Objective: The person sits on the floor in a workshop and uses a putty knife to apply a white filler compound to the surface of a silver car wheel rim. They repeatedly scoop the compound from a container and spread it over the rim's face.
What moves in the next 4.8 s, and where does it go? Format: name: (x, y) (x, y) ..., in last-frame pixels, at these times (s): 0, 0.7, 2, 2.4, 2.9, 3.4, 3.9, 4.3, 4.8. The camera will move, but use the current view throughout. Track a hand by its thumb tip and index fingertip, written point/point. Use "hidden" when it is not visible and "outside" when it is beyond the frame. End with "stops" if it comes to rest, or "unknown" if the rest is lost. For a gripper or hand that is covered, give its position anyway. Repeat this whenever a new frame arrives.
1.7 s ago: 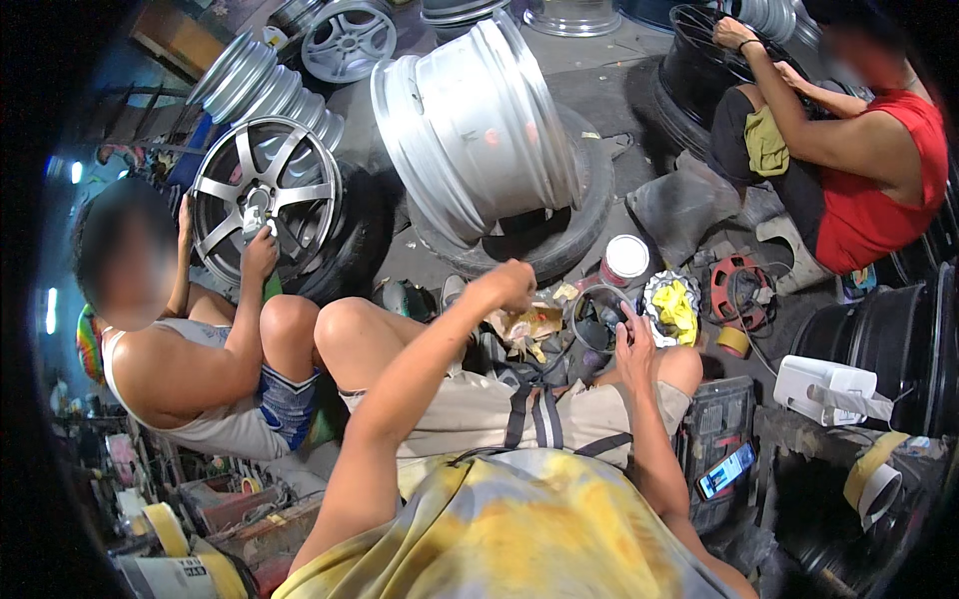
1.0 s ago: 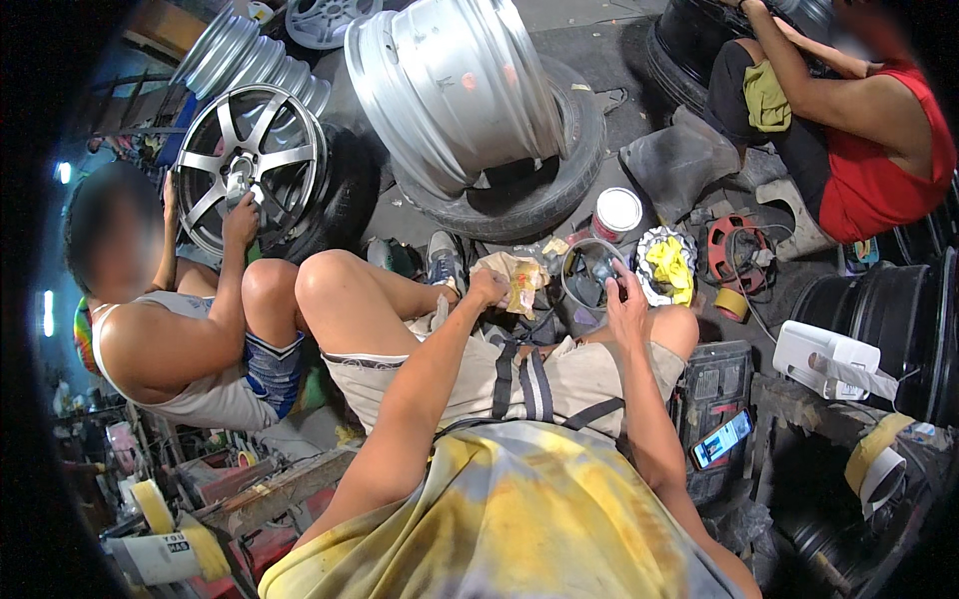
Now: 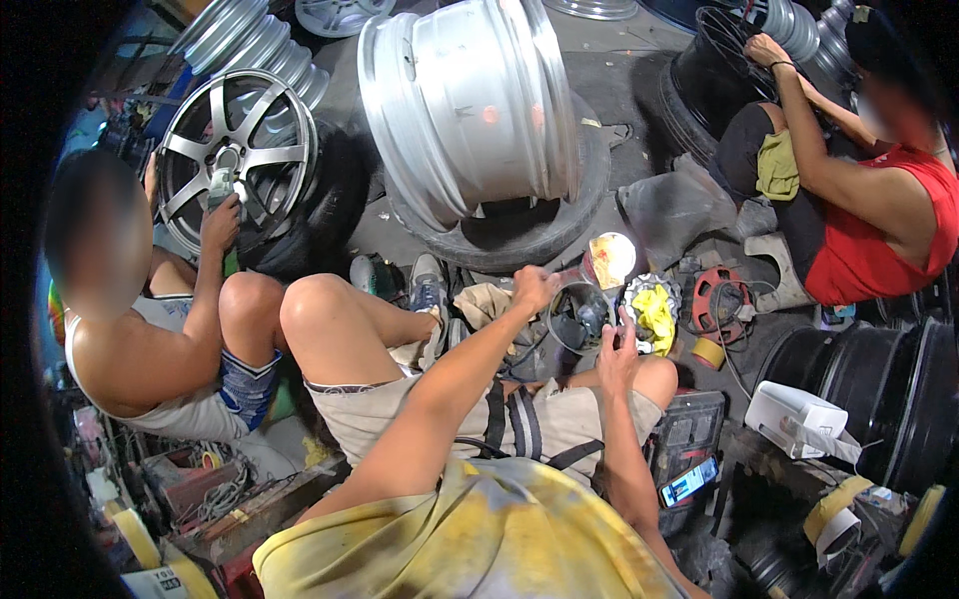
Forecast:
beige rag: (484, 304) (512, 310) (535, 315) (528, 307) (511, 306) stops
left hand: (555, 276)/(549, 280) (497, 295)/(487, 299) (511, 312)/(522, 312) (494, 301)/(507, 294) (466, 284)/(476, 275) (415, 249)/(424, 225) (439, 275)/(448, 258) (451, 278)/(439, 268) (474, 280)/(451, 272)
right hand: (610, 328)/(623, 310) (613, 328)/(625, 311) (526, 337)/(526, 325) (511, 328)/(503, 312) (552, 324)/(552, 310) (613, 267)/(624, 237) (603, 276)/(631, 238) (643, 269)/(666, 267) (630, 274)/(643, 277)

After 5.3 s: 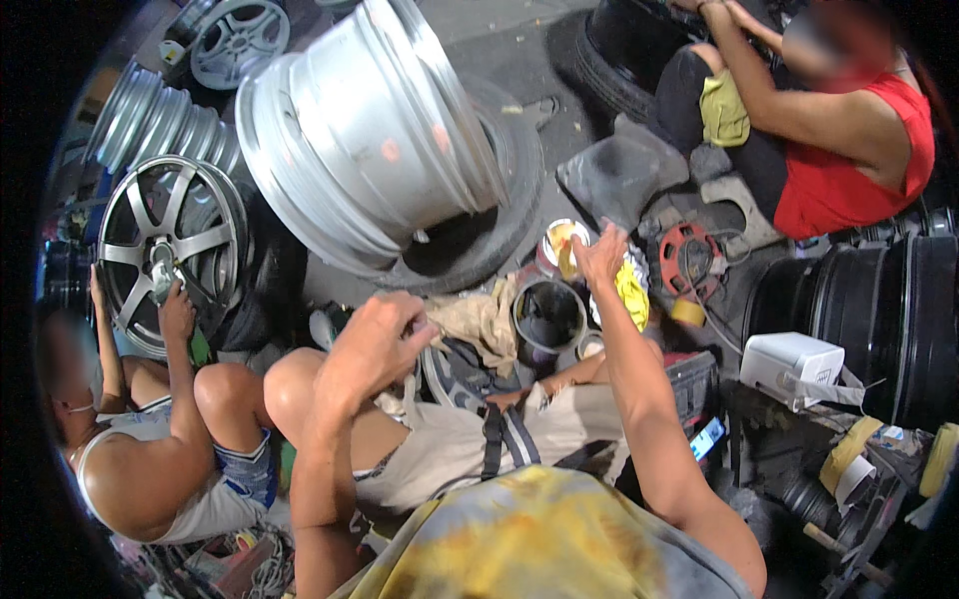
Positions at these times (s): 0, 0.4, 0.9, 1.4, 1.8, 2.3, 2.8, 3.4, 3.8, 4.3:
stained yellow-orange mixing card: (566, 252) (574, 259) (665, 262) (635, 278) (626, 261) (614, 282) (622, 285) stops
left hand: (432, 331)/(416, 326) (436, 328)/(414, 325) (432, 327)/(415, 321) (317, 276)/(315, 277) (316, 410)/(319, 408) (342, 444)/(354, 439) (301, 475)/(316, 483) (463, 508)/(461, 495) (405, 480)/(403, 478) (403, 443)/(397, 440)
right hand: (577, 238)/(605, 222) (581, 228)/(582, 223) (683, 246)/(681, 247) (647, 260)/(645, 258) (637, 246)/(633, 244) (630, 274)/(634, 277) (672, 268)/(671, 275) (656, 267)/(654, 271) (647, 265)/(643, 269) (647, 304)/(648, 307)

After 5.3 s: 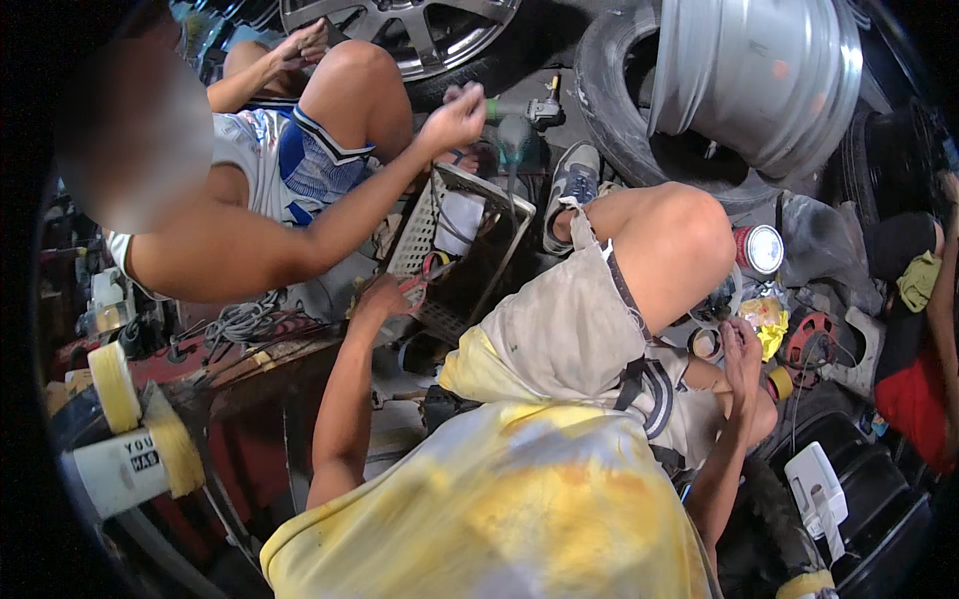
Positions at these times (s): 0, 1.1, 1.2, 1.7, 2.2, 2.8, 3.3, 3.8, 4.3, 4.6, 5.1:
red-handled scissors: (420, 279) (755, 328) (749, 324) (755, 326) (745, 327) (740, 319) (725, 316) (737, 317) (743, 320) (718, 319) (740, 329)
small translucent plastic spreader: hidden hidden hidden hidden (756, 252) (745, 286) (741, 284) (743, 286) (736, 288) (732, 289) (744, 297)
left hand: (411, 304)/(394, 302) (754, 297)/(750, 276) (745, 271)/(746, 245) (736, 267)/(774, 242) (733, 263)/(776, 243) (753, 288)/(739, 274) (746, 293)/(724, 293) (750, 292)/(730, 295) (750, 292)/(736, 292) (736, 293)/(720, 297) (744, 302)/(733, 292)
right hand: (726, 324)/(722, 323) (774, 302)/(763, 306) (764, 293)/(758, 300) (770, 299)/(763, 300) (755, 288)/(748, 303) (757, 285)/(751, 293) (747, 277)/(740, 280) (749, 279)/(740, 282) (749, 281)/(739, 288) (740, 283)/(736, 284) (747, 283)/(742, 293)

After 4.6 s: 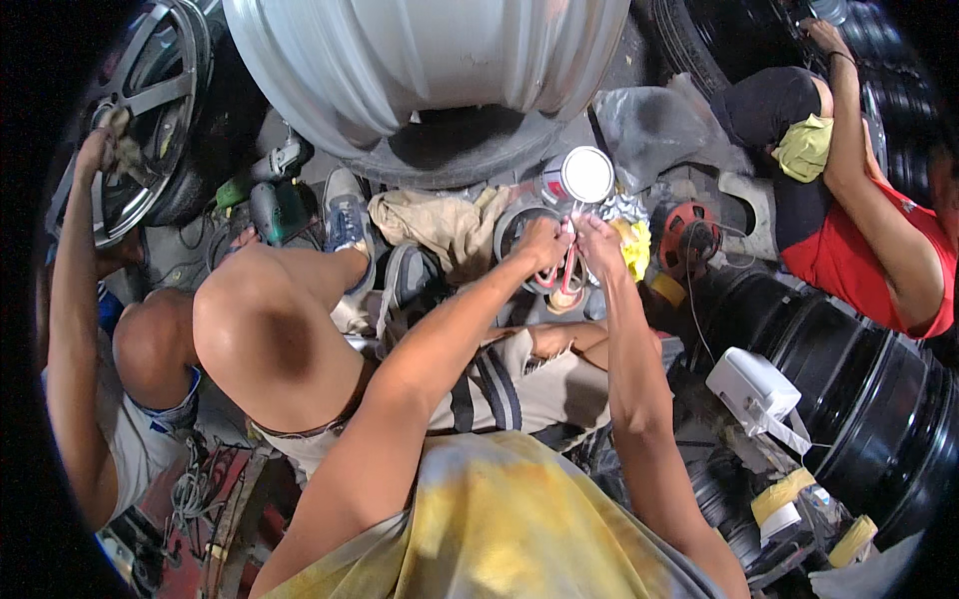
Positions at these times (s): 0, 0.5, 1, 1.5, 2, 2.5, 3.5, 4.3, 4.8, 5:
red-handled scissors: (565, 265) (593, 265) (590, 267) (604, 258) (591, 262) (611, 258) (609, 257) (601, 255) (602, 254) (594, 246)
left hand: (572, 232)/(558, 241) (586, 236)/(571, 228) (571, 215)/(566, 218) (585, 220)/(580, 222) (581, 222)/(578, 221) (583, 222)/(579, 221) (571, 194)/(587, 157) (570, 186)/(598, 155) stops
right hand: (574, 217)/(570, 219) (582, 214)/(580, 226) (582, 215)/(580, 228) (586, 213)/(592, 227) (584, 213)/(583, 225) (588, 210)/(590, 226) (589, 207)/(591, 217) stops

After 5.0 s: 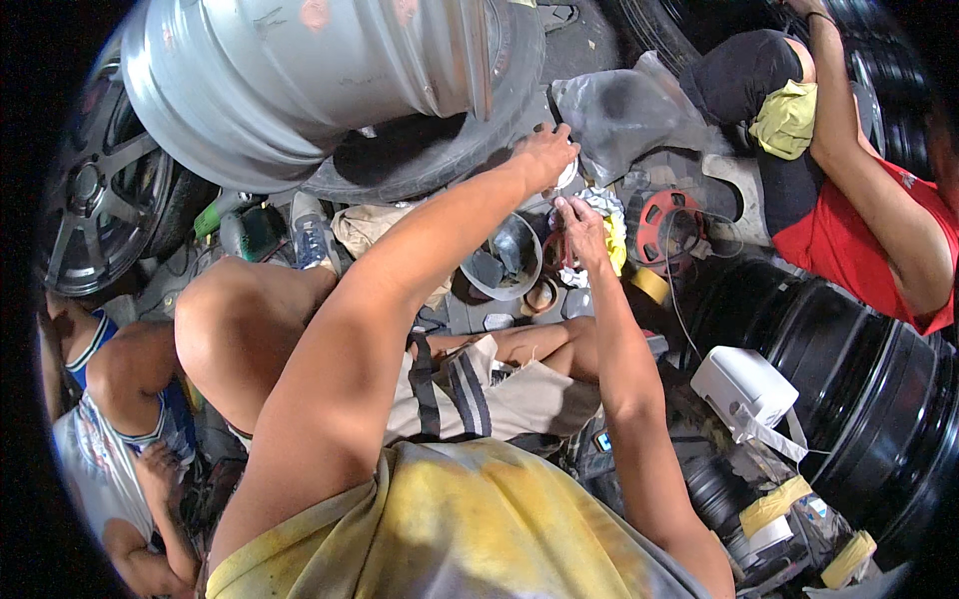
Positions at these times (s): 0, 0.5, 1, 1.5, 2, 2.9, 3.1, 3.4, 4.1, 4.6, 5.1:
red-handled scissors: (566, 244) (573, 250) (586, 249) (583, 249) (589, 248) (596, 235) (603, 229) (588, 236) (588, 173) stops
round metal can lid: (566, 171) (566, 171) (566, 171) (566, 171) (566, 171) (566, 171) (566, 171) (567, 166) (562, 157) (552, 120) (537, 122)
left hand: (539, 190)/(572, 149) (541, 191)/(576, 147) (534, 190)/(573, 150) (541, 187)/(565, 148) (543, 188)/(564, 151) (550, 191)/(559, 151) (556, 197)/(559, 155) (555, 192)/(568, 147) (576, 177)/(571, 138) (556, 116)/(542, 117) (540, 200)/(511, 194)
right hand: (558, 200)/(559, 206) (564, 199)/(562, 207) (564, 198)/(564, 204) (569, 194)/(567, 202) (569, 193)/(570, 202) (576, 185)/(573, 193) (579, 178)/(577, 186) (584, 178)/(575, 184) (628, 166)/(631, 166) (626, 182)/(642, 170) (627, 213)/(635, 213)

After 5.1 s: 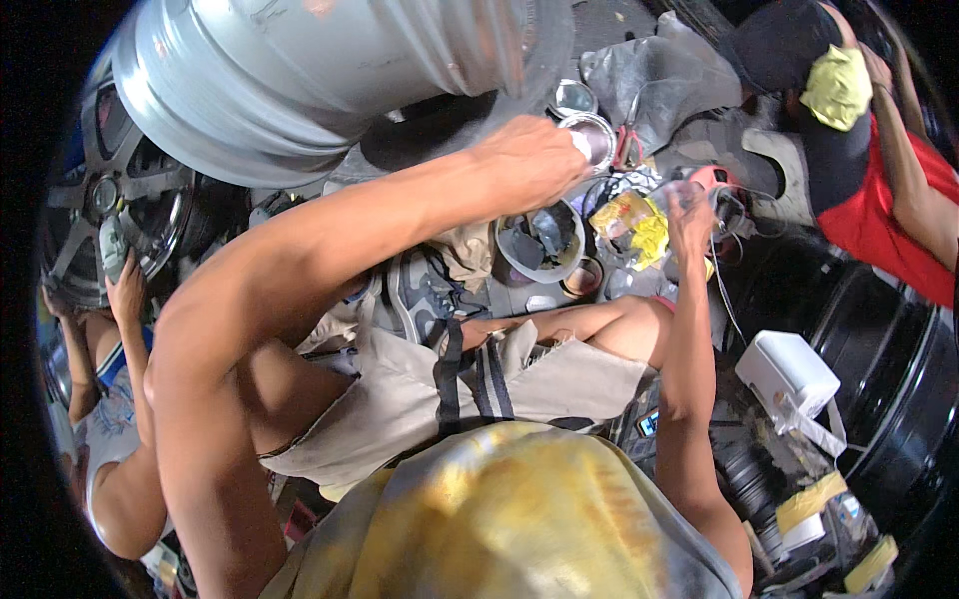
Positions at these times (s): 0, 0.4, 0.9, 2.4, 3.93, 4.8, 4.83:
small translucent plastic spreader: (676, 198) (653, 267) (646, 264) (544, 227) (498, 273) hidden hidden
left hand: (580, 178)/(550, 173) (483, 380)/(442, 369) (410, 350)/(398, 340) (455, 479)/(451, 471) (454, 269)/(446, 237) (366, 273)/(367, 252) (361, 269)/(361, 251)
right hand: (669, 192)/(677, 191) (657, 256)/(658, 257) (656, 257)/(657, 259) (536, 239)/(547, 209) (508, 288)/(511, 271) (487, 203)/(489, 184) (483, 207)/(484, 188)

